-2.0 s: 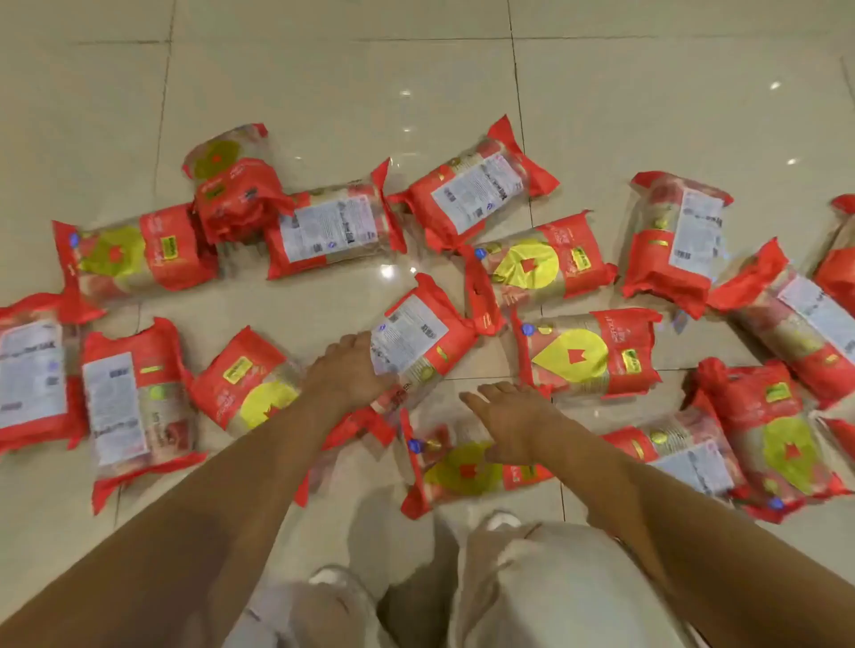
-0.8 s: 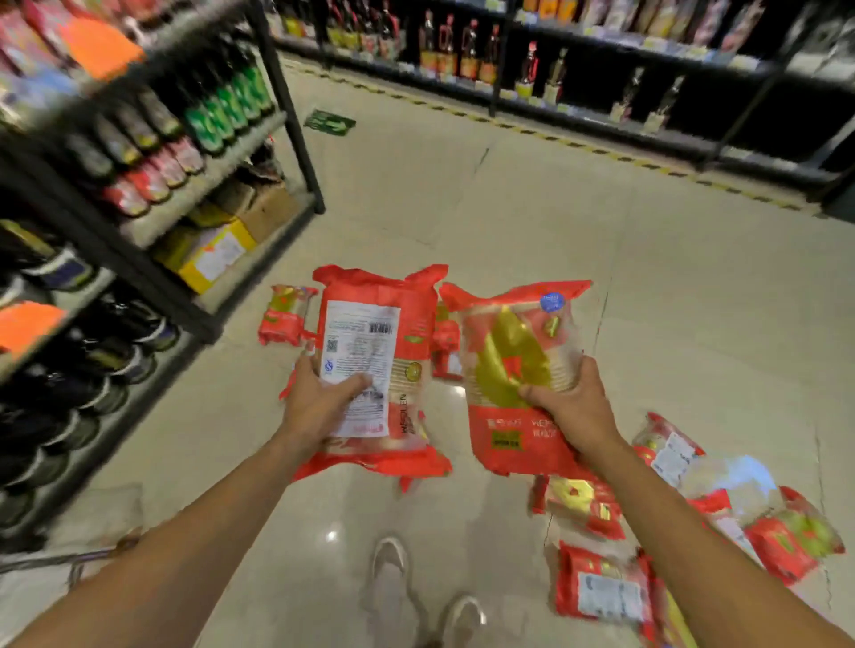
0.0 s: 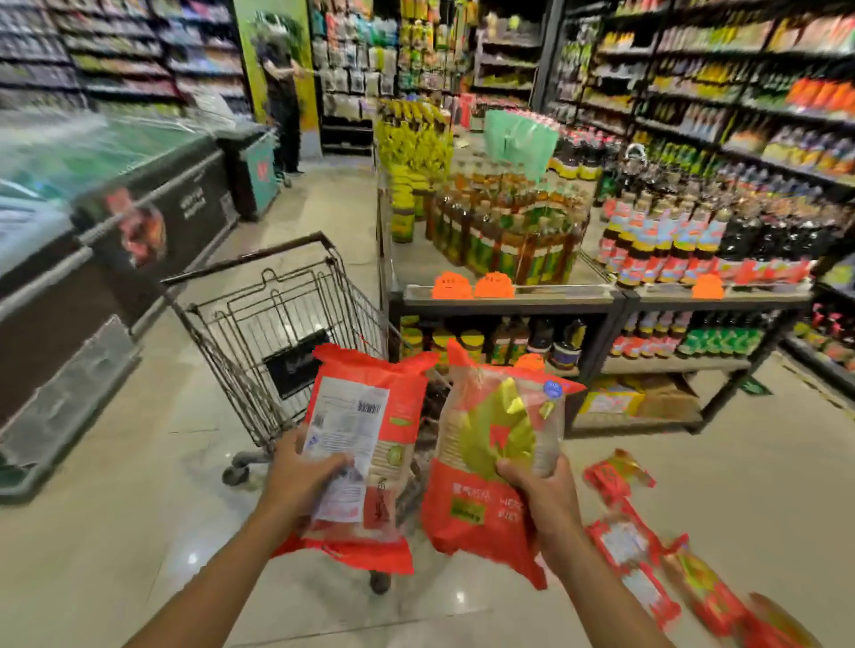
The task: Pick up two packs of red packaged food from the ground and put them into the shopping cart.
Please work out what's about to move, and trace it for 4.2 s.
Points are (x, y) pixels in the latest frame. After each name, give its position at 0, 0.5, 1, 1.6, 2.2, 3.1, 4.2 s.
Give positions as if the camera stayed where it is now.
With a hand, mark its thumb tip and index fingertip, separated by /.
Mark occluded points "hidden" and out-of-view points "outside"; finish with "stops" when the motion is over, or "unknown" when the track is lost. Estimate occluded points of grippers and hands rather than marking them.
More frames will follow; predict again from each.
red food pack: (361, 454) (283, 381) (322, 376) (337, 436) (334, 449) stops
red food pack: (497, 461) (358, 372) (365, 356) (364, 407) (354, 376) hidden hidden
left hand: (354, 459)/(320, 441) (256, 359)/(242, 350) (312, 333)/(302, 329) (337, 389)/(327, 387) (355, 352)/(356, 347) (511, 558)/(564, 529) (741, 527)/(768, 495)
right hand: (493, 466)/(519, 455) (359, 372)/(389, 369) (364, 355)/(387, 367) (360, 409)/(376, 422) (375, 367)/(398, 372) (516, 607)/outside (783, 584)/outside

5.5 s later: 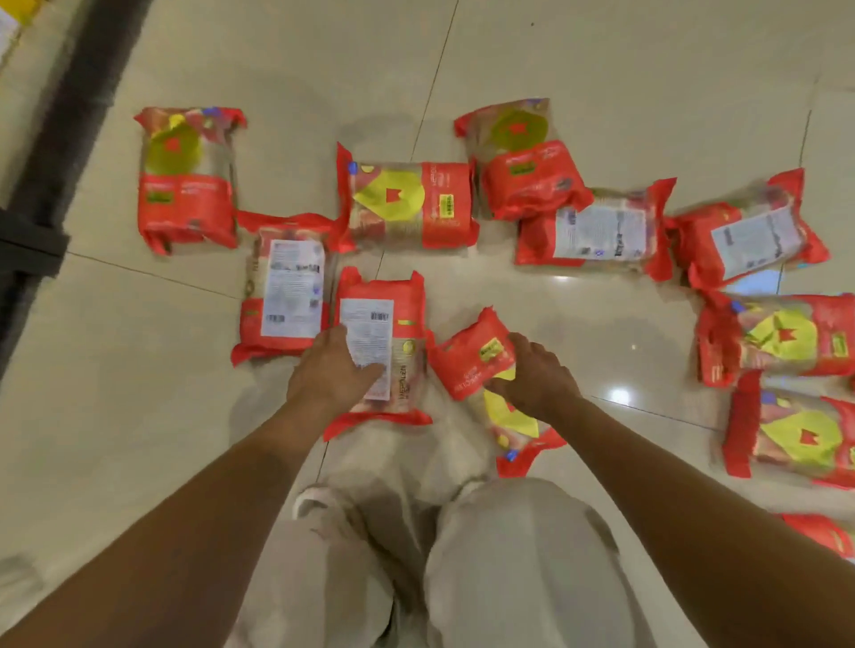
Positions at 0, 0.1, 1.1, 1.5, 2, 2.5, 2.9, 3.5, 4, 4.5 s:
red food pack: (381, 350) (379, 351) (75, 124) hidden hidden hidden hidden hidden hidden outside
red food pack: (497, 387) (494, 383) (511, 117) hidden hidden hidden hidden hidden hidden outside
left hand: (384, 368)/(349, 338) (387, 355)/(352, 339) outside unknown
right hand: (483, 382)/(511, 336) (483, 377)/(509, 337) outside unknown

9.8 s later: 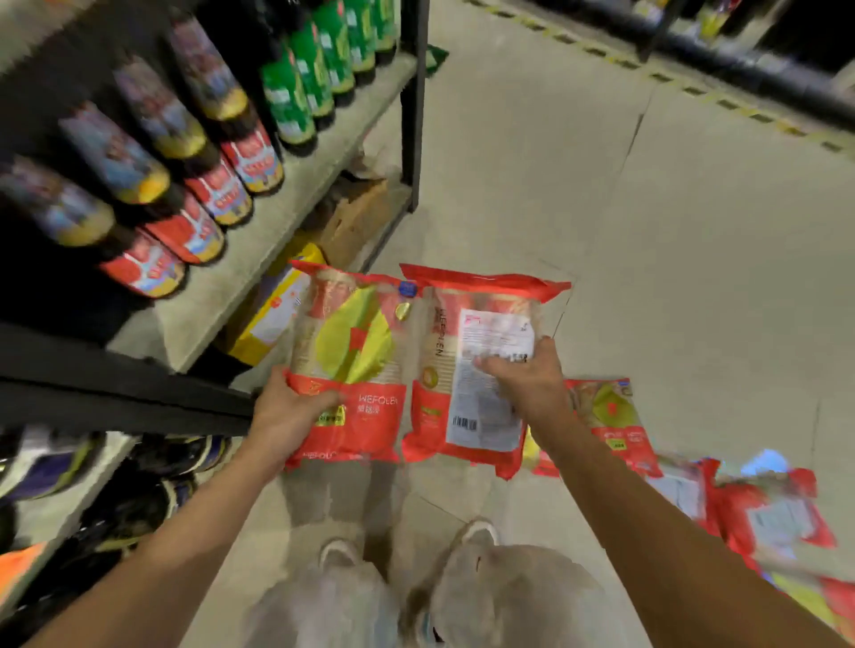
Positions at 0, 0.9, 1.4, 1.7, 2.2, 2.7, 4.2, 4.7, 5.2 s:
red food pack: (350, 365) hidden hidden hidden hidden hidden outside hidden hidden
red food pack: (477, 370) hidden hidden hidden hidden hidden outside outside outside

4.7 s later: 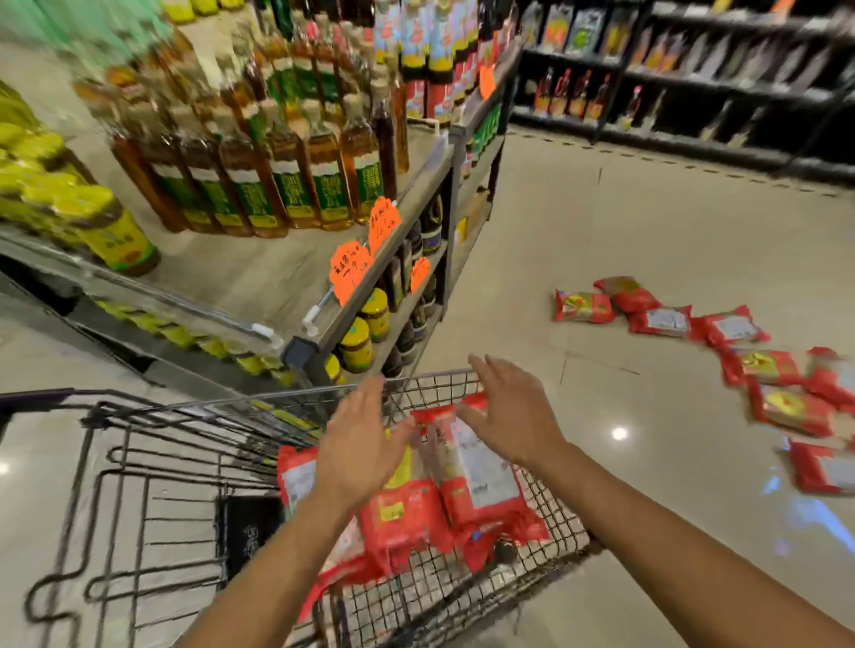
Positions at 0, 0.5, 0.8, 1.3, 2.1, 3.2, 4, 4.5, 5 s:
red food pack: hidden (837, 472) (837, 472) (837, 472) (837, 472) (837, 472) (842, 479) outside outside
left hand: (410, 414)/(378, 378) (816, 477)/(712, 301) outside unknown
right hand: (455, 403)/(474, 353) outside outside unknown

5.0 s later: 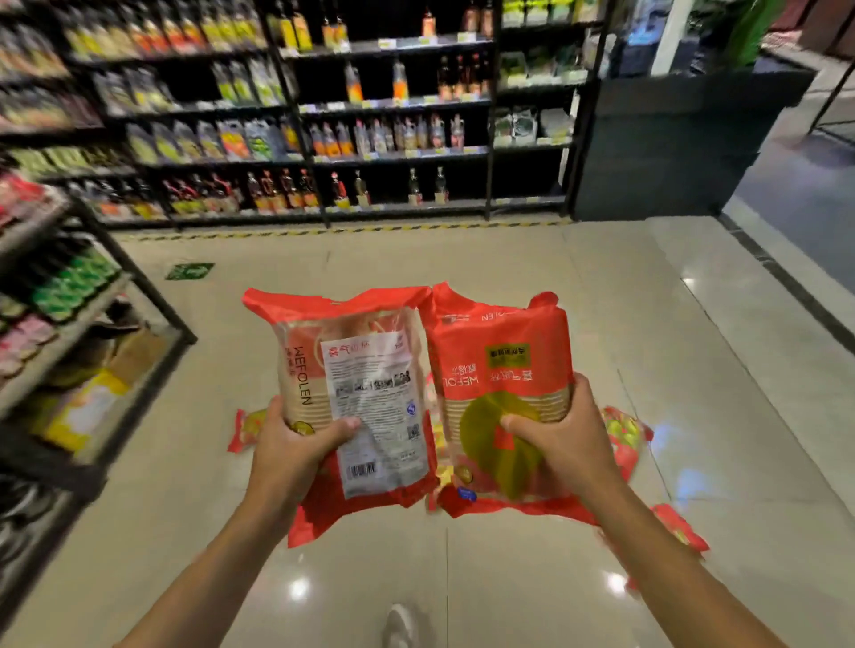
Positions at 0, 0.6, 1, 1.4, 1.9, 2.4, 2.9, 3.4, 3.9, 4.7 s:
red food pack: (358, 408) hidden hidden hidden hidden outside outside hidden hidden hidden
red food pack: (505, 404) outside hidden hidden hidden outside outside outside outside hidden
right hand: (498, 421)/(542, 377) outside unknown

